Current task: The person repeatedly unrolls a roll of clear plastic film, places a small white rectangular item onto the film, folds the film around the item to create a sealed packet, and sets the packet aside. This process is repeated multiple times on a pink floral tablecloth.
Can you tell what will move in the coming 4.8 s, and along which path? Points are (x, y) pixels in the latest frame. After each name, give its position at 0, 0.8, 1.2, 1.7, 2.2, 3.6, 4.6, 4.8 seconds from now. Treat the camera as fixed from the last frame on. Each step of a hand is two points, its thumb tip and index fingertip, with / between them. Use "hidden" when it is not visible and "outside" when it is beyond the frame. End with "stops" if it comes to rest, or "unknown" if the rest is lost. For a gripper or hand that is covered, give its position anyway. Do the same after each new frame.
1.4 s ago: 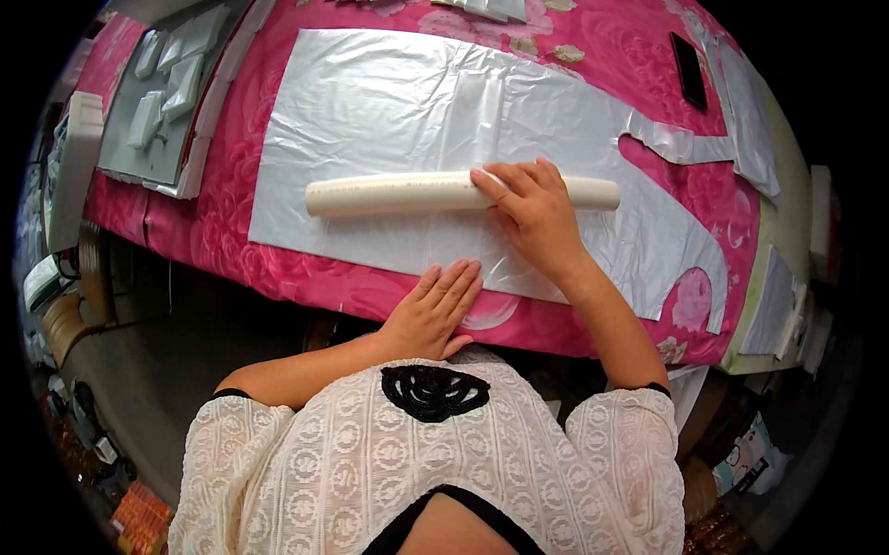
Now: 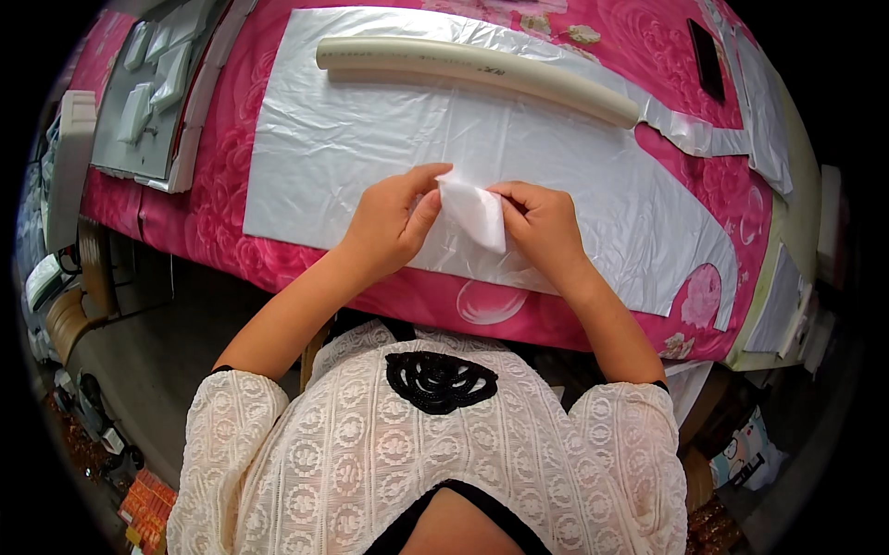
cream plastic pipe: (483, 67) (483, 67) (483, 67) (483, 67) (483, 67) (483, 67) (488, 110) (495, 152)
thin translucent plastic apron: (472, 211) (470, 179) (474, 224) (477, 176) (491, 175) (436, 299) (581, 4) (581, 4)
left hand: (442, 205)/(444, 173) (447, 203)/(455, 189) (442, 271)/(457, 243) (451, 182)/(439, 140) (503, 230)/(490, 141) (410, 311)/(405, 309) (456, 244)/(465, 165) (501, 245)/(510, 160)
right hand: (497, 197)/(490, 197) (496, 189)/(485, 148) (496, 231)/(481, 215) (502, 187)/(504, 206) (499, 181)/(503, 202) (439, 294)/(395, 250) (561, 186)/(575, 142) (543, 259)/(558, 210)

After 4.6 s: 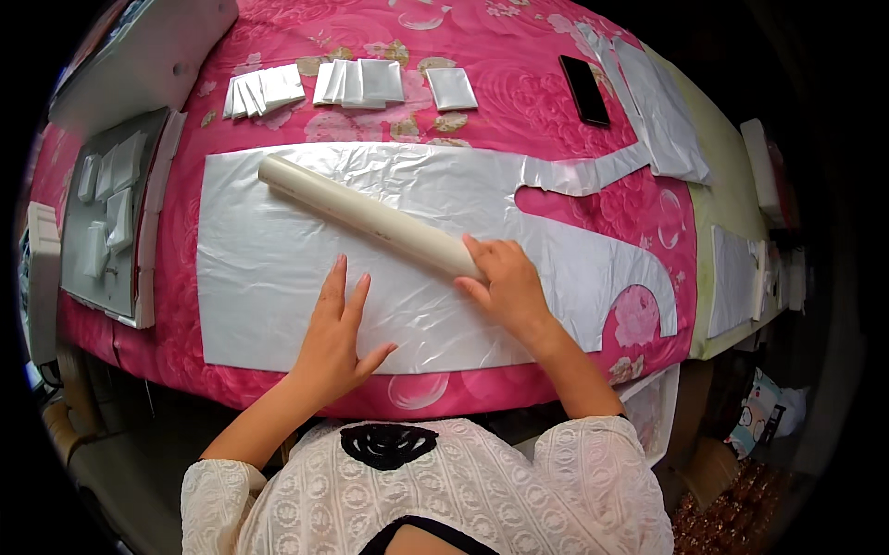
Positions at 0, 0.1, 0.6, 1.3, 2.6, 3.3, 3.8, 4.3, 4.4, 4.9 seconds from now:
cream plastic pipe: (382, 222) (393, 261) (494, 284) (502, 283) (501, 291) stops
thin translucent plastic apron: (403, 271) (403, 271) (434, 265) (496, 284) (437, 266) (473, 252) (396, 254) stops
left hand: (378, 346)/(368, 281) (419, 338)/(404, 266) (511, 370)/(519, 313) (495, 324)/(494, 313) (471, 304)/(473, 255) (471, 306)/(473, 258) stops
right hand: (460, 273)/(465, 229) (457, 341)/(463, 294) (653, 281)/(659, 269) (482, 360)/(491, 341) (495, 290)/(499, 303) (654, 135)/(645, 105) (248, 323)/(248, 281) (521, 204)/(542, 156) (512, 195)/(540, 150) (612, 150)/(646, 127)

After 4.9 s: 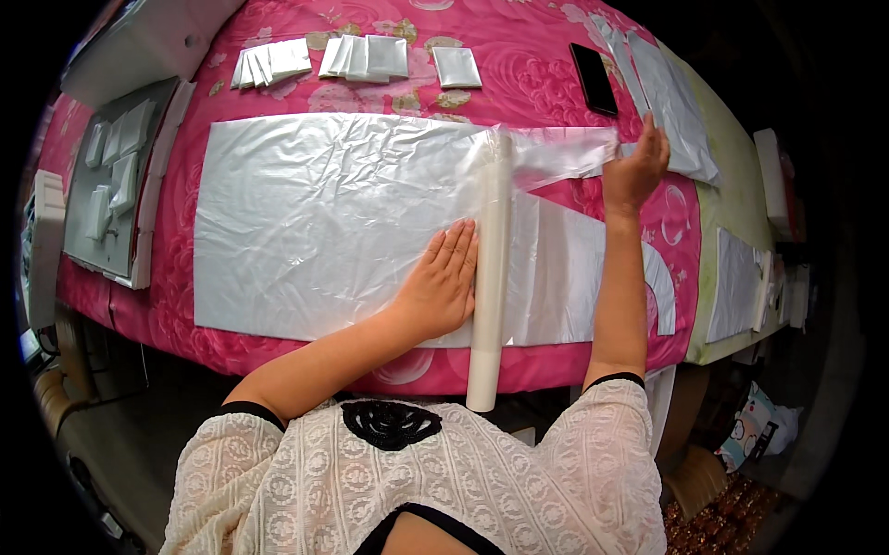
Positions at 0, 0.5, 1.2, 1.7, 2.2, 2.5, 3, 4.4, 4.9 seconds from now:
cream plastic pipe: (492, 266) (492, 266) (305, 265) (218, 251) (233, 261) (279, 268) (324, 299) (367, 345) (369, 264)
thin translucent plastic apron: (389, 225) (386, 230) (277, 244) (220, 230) (223, 252) (271, 250) (334, 269) (410, 227) (384, 214)
left hand: (469, 286)/(472, 237) (470, 285)/(473, 232) (229, 337)/(220, 297) (248, 365)/(202, 331) (209, 379)/(267, 350) (222, 369)/(312, 342) (279, 374)/(311, 383) (277, 398)/(281, 366) (366, 373)/(378, 306)
right hand: (616, 136)/(651, 114) (563, 275)/(588, 230) (320, 324)/(291, 285) (182, 254)/(171, 225) (201, 191)/(221, 166) (252, 202)/(278, 178) (373, 154)/(386, 145) (473, 123)/(472, 129) (417, 132)/(420, 131)

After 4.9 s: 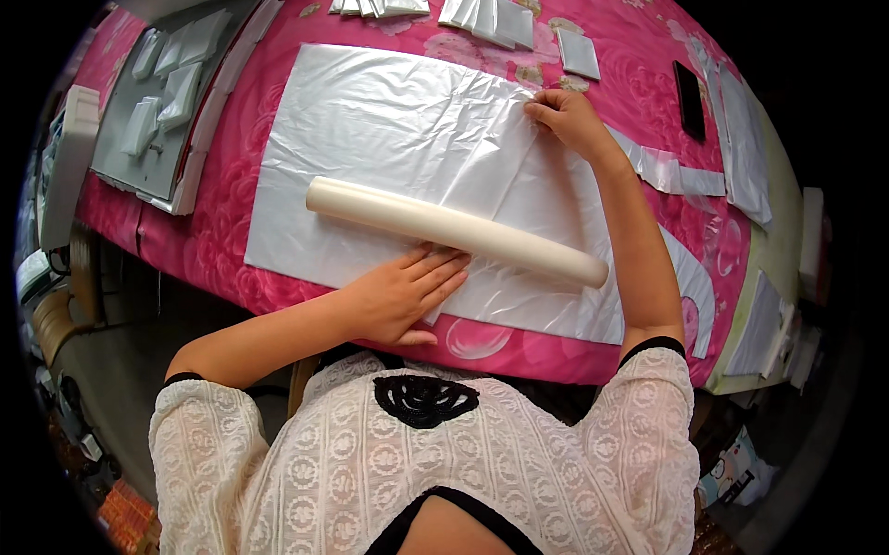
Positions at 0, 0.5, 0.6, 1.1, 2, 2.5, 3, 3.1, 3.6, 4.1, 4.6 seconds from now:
cream plastic pipe: (458, 229) (460, 234) (525, 191) (470, 243) (486, 103) stops
thin translucent plastic apron: (483, 180) (475, 179) (468, 204) (467, 190) (447, 279) (452, 266) (471, 209) (470, 206) (466, 215) (466, 267) (470, 220)
left hand: (432, 341)/(460, 274) (449, 352)/(461, 280) (449, 349)/(462, 279) (455, 355)/(462, 294) (437, 347)/(438, 324) (428, 270)/(450, 237) (457, 279)/(462, 217) (456, 281)/(458, 218) (435, 236)/(446, 226) (429, 307)/(453, 275) (444, 233)/(428, 176)
right hand: (526, 105)/(525, 105) (488, 256)/(481, 215) (545, 224)/(550, 187) (497, 257)/(478, 227) (466, 280)/(447, 254) (480, 259)/(471, 240) (479, 215)/(484, 226) (480, 224)/(494, 205) (488, 223)/(479, 185) (490, 283)/(478, 269) (486, 230)/(493, 246)

